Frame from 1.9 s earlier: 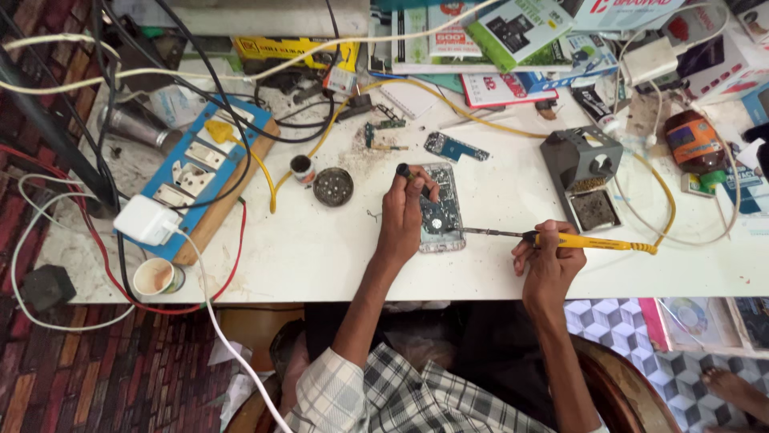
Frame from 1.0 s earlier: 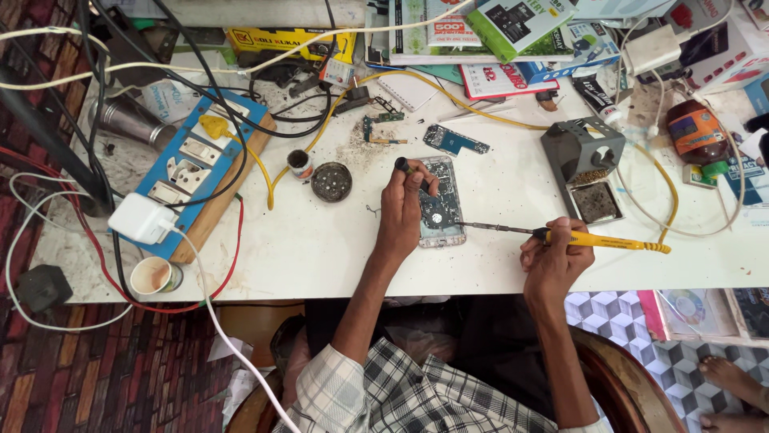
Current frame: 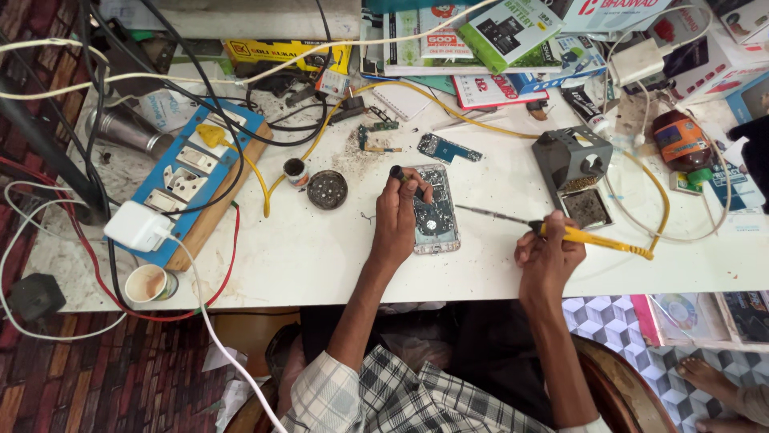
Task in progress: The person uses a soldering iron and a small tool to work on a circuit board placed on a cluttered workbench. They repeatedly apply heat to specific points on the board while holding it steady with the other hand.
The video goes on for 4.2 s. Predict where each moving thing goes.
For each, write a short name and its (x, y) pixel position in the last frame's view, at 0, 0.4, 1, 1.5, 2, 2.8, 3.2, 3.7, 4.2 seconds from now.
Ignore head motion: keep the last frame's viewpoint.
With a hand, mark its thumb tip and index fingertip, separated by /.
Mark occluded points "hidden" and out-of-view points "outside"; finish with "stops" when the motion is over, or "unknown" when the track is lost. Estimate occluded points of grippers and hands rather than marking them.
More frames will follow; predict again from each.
left hand: (412, 176)/(422, 187) (415, 177)/(425, 186) (414, 176)/(422, 186) (413, 177)/(421, 187) (413, 176)/(420, 186) (424, 181)/(429, 191) (416, 180)/(425, 180) (417, 173)/(431, 165) (417, 181)/(404, 149)
right hand: (558, 212)/(545, 224) (555, 211)/(539, 221) (546, 210)/(535, 224) (551, 211)/(537, 223) (545, 208)/(531, 222) (568, 218)/(551, 218) (559, 209)/(546, 214) (575, 206)/(553, 214) (558, 197)/(551, 212)

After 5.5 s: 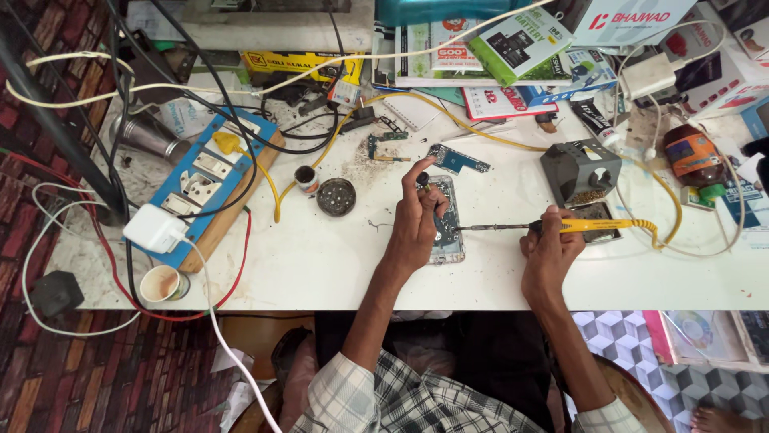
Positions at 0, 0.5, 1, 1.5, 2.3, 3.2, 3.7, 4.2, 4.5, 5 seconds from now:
yellow soldering iron: (564, 225) (564, 225) (566, 226) (563, 223) (564, 229) (566, 231) (569, 233) (569, 231) (573, 230) (574, 240)
right hand: (553, 207)/(546, 221) (554, 208)/(546, 223) (557, 207)/(547, 227) (552, 206)/(543, 221) (554, 211)/(547, 227) (557, 216)/(546, 221) (564, 217)/(553, 228) (562, 222)/(558, 215) (567, 223)/(561, 216) (570, 227)/(561, 231)

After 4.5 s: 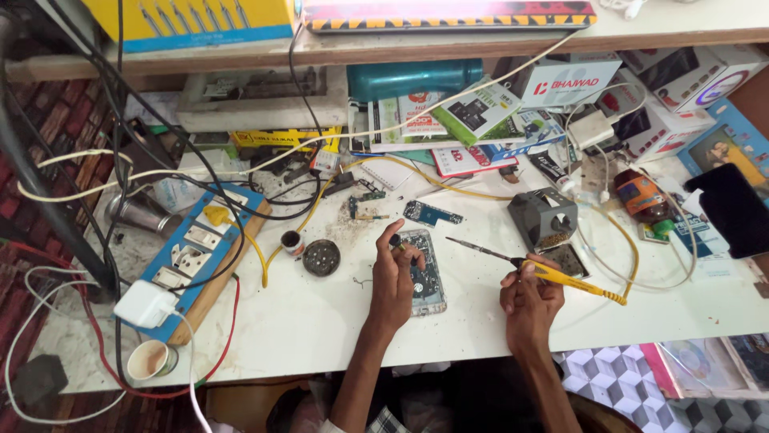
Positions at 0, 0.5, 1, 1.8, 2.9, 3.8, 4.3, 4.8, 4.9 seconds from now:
yellow soldering iron: (540, 269) (543, 279) (546, 285) (532, 264) (528, 259) (527, 258) (529, 262) stops
right hand: (533, 264)/(528, 257) (537, 267)/(530, 270) (540, 269)/(530, 270) (526, 247)/(519, 263) (517, 244)/(512, 260) (517, 243)/(511, 260) (519, 245)/(514, 262) stops

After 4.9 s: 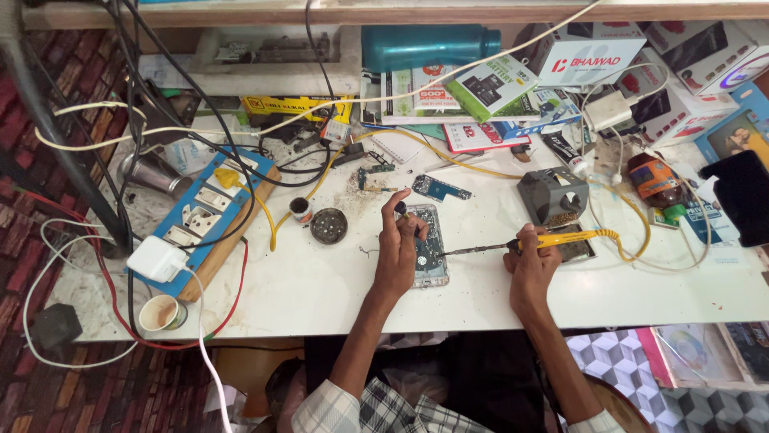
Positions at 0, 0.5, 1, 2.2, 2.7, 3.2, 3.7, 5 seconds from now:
yellow soldering iron: (540, 241) (539, 240) (540, 244) (539, 257) (536, 257) (535, 258) (537, 259) (540, 262)
right hand: (529, 224)/(522, 240) (530, 225)/(525, 241) (529, 230)/(521, 242) (531, 240)/(523, 255) (526, 240)/(519, 253) (527, 240)/(519, 254) (527, 241)/(521, 255) (531, 245)/(524, 258)

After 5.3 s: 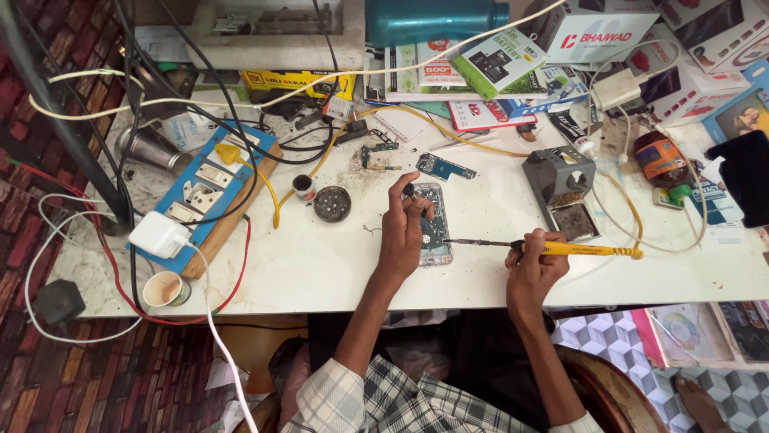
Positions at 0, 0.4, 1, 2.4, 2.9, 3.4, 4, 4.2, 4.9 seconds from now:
small black-capped screwdriver: (418, 207) (417, 206) (419, 207) (405, 218) (401, 211) (407, 210) (381, 214) (381, 229) (397, 193)
left hand: (419, 196)/(417, 173) (419, 197)/(416, 174) (421, 198)/(419, 176) (406, 210)/(401, 188) (409, 218)/(400, 209) (409, 226)/(396, 203) (375, 196)/(391, 188) (374, 213)/(390, 205) (404, 183)/(415, 181)
right hand: (539, 230)/(529, 243) (540, 229)/(530, 243) (542, 225)/(530, 239) (554, 227)/(541, 238) stops

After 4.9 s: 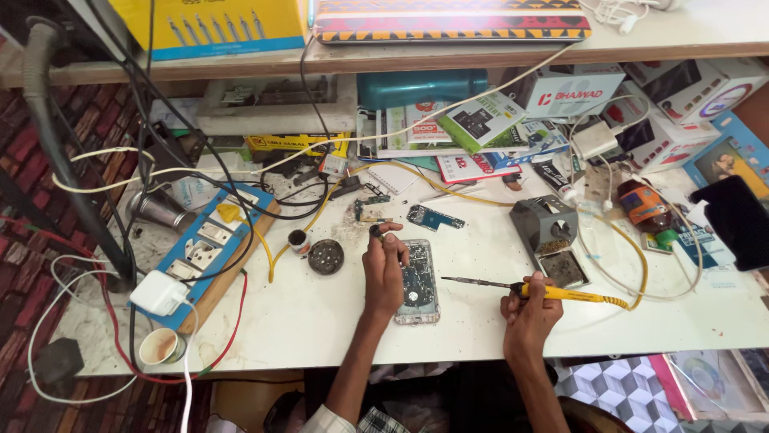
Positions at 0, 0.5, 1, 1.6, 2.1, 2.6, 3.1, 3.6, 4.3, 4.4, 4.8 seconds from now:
yellow soldering iron: (541, 291) (541, 292) (545, 289) (543, 289) (544, 291) (530, 290) (525, 288) stops
small black-capped screwdriver: (384, 244) (386, 253) (369, 275) (388, 289) (398, 257) (384, 256) (374, 262) (382, 251) (391, 257) stops
left hand: (389, 235)/(402, 232) (391, 243)/(401, 235) (371, 265)/(383, 257) (393, 282)/(406, 277) (405, 247)/(414, 250) (386, 244)/(399, 241) (374, 249)/(388, 243) (383, 239)/(396, 236) (396, 244)/(406, 243) (398, 245)/(406, 241) (398, 247)/(408, 248)
right hand: (539, 274)/(526, 285) (540, 275)/(527, 286) (545, 272)/(531, 282) (545, 273)/(530, 283) (544, 273)/(529, 285) (522, 273)/(516, 286) (516, 270)/(511, 287) (517, 272)/(510, 285) stops

